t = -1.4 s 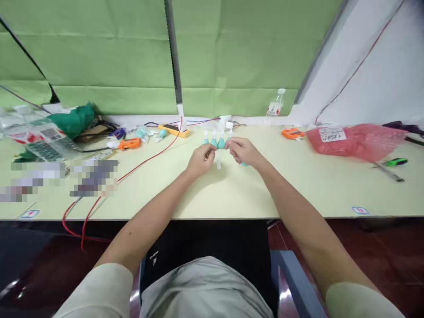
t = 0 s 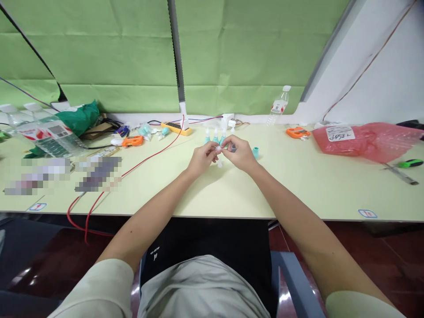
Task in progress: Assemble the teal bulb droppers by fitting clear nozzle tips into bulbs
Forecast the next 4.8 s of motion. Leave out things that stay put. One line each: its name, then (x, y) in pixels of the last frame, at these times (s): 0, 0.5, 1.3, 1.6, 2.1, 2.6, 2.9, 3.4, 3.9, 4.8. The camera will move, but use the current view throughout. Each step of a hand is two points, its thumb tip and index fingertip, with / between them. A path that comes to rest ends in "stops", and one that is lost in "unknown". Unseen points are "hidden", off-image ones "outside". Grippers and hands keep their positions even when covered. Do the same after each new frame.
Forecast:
teal rubber bulb: (234, 161) (232, 162) (231, 162) (230, 162) (230, 162) (232, 160) (234, 161) (236, 161) (249, 162) (254, 170)
right hand: (222, 150)/(223, 148) (221, 152)/(226, 150) (221, 153)/(226, 151) (222, 152)/(226, 151) (221, 152)/(225, 150) (219, 149)/(221, 150) (220, 150)/(222, 149) (223, 151)/(225, 150) (234, 152)/(235, 152) (238, 166)/(238, 166)

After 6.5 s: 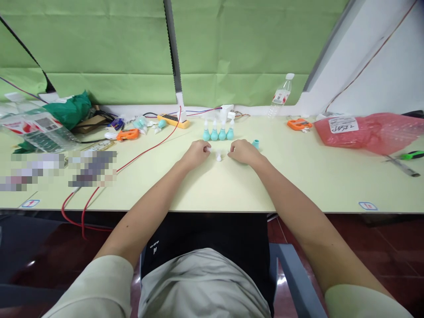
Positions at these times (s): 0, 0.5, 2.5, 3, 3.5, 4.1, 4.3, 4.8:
teal rubber bulb: hidden hidden hidden hidden hidden hidden (245, 159) (231, 162)
white nozzle tip: (209, 149) (211, 151) (215, 159) stops
left hand: (208, 152)/(212, 151) (207, 155)/(214, 154) (207, 157)/(213, 158) (202, 155)/(209, 156) (201, 154)/(207, 155) (201, 154)/(207, 155) (201, 154)/(207, 155) (219, 150)/(227, 145)

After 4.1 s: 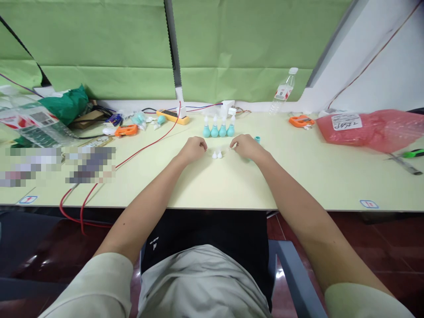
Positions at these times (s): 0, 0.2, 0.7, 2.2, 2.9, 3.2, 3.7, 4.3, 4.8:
teal rubber bulb: hidden (245, 156) (231, 159) (231, 148) (234, 150) (235, 149) (236, 148) (233, 148) (231, 145)
left hand: (201, 150)/(207, 152) (201, 150)/(207, 152) (220, 146)/(227, 142) (224, 145)/(216, 146) (221, 144)/(220, 146) (218, 143)/(223, 140) (220, 145)/(225, 147) (217, 147)/(225, 148) (214, 151)/(222, 149)
right hand: (236, 149)/(231, 149) (236, 147)/(231, 147) (230, 154)/(218, 132) (221, 150)/(222, 151) (221, 149)/(224, 150) (221, 146)/(227, 148) (224, 148)/(229, 149) (226, 150)/(227, 151) (224, 149)/(223, 150)

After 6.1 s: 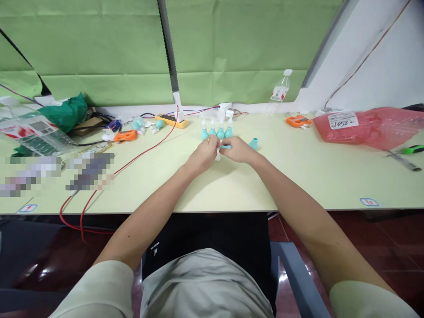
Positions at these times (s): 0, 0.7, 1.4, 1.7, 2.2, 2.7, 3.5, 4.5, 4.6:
teal rubber bulb: (227, 148) (228, 147) (235, 139) (231, 141) (233, 142) (234, 142) (235, 154) hidden hidden
left hand: (213, 150)/(218, 148) (214, 150)/(215, 147) (217, 141)/(204, 134) (218, 144)/(207, 137) (196, 141)/(197, 138) (201, 155)/(203, 156) (217, 147)/(220, 146) (197, 140)/(198, 135) (196, 140)/(197, 135)
right hand: (222, 150)/(222, 153) (224, 150)/(223, 152) (225, 143)/(224, 139) (220, 145)/(219, 146) (226, 145)/(224, 147) (226, 144)/(225, 146) (219, 144)/(221, 147) (235, 156)/(234, 154) (236, 156)/(235, 154)

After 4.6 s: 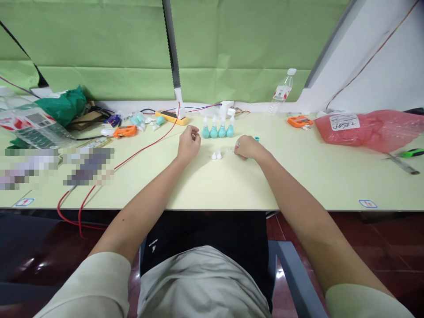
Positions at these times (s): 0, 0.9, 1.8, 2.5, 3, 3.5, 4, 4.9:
teal rubber bulb: hidden hidden hidden (224, 144) (222, 149) (224, 148) (237, 133) (235, 136)
small clear nozzle cap: hidden hidden hidden (217, 137) (214, 137) hidden hidden (212, 148)
left hand: (197, 137)/(198, 132) (197, 137)/(199, 132) (198, 138)/(199, 133) (219, 139)/(216, 135) (218, 136)/(212, 140) (215, 129)/(212, 140) (206, 141)/(206, 146) (211, 147)/(214, 148)
right hand: (237, 154)/(236, 153) (234, 151)/(233, 150) (235, 152)/(235, 152) (217, 151)/(218, 146) (214, 147)/(217, 151) (219, 148)/(218, 152) (230, 128)/(230, 130) (226, 132)/(231, 134)

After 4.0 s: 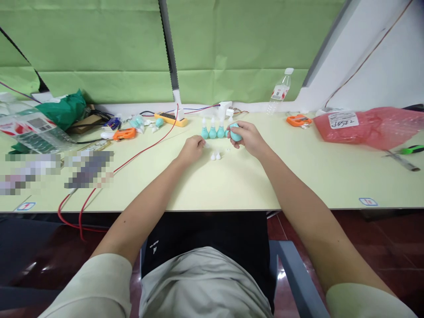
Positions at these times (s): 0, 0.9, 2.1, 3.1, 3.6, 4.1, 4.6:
teal rubber bulb: (235, 133) (233, 136) (226, 146) (225, 147) (226, 145) (228, 144) (231, 142)
left hand: (205, 142)/(205, 147) (210, 148)/(213, 149) (212, 148)/(214, 148) stops
right hand: (228, 129)/(229, 130) (225, 133)/(229, 135) (220, 145)/(222, 147) (218, 146)/(221, 147) (220, 145)/(223, 146) (222, 143)/(224, 144) (225, 139)/(227, 139)

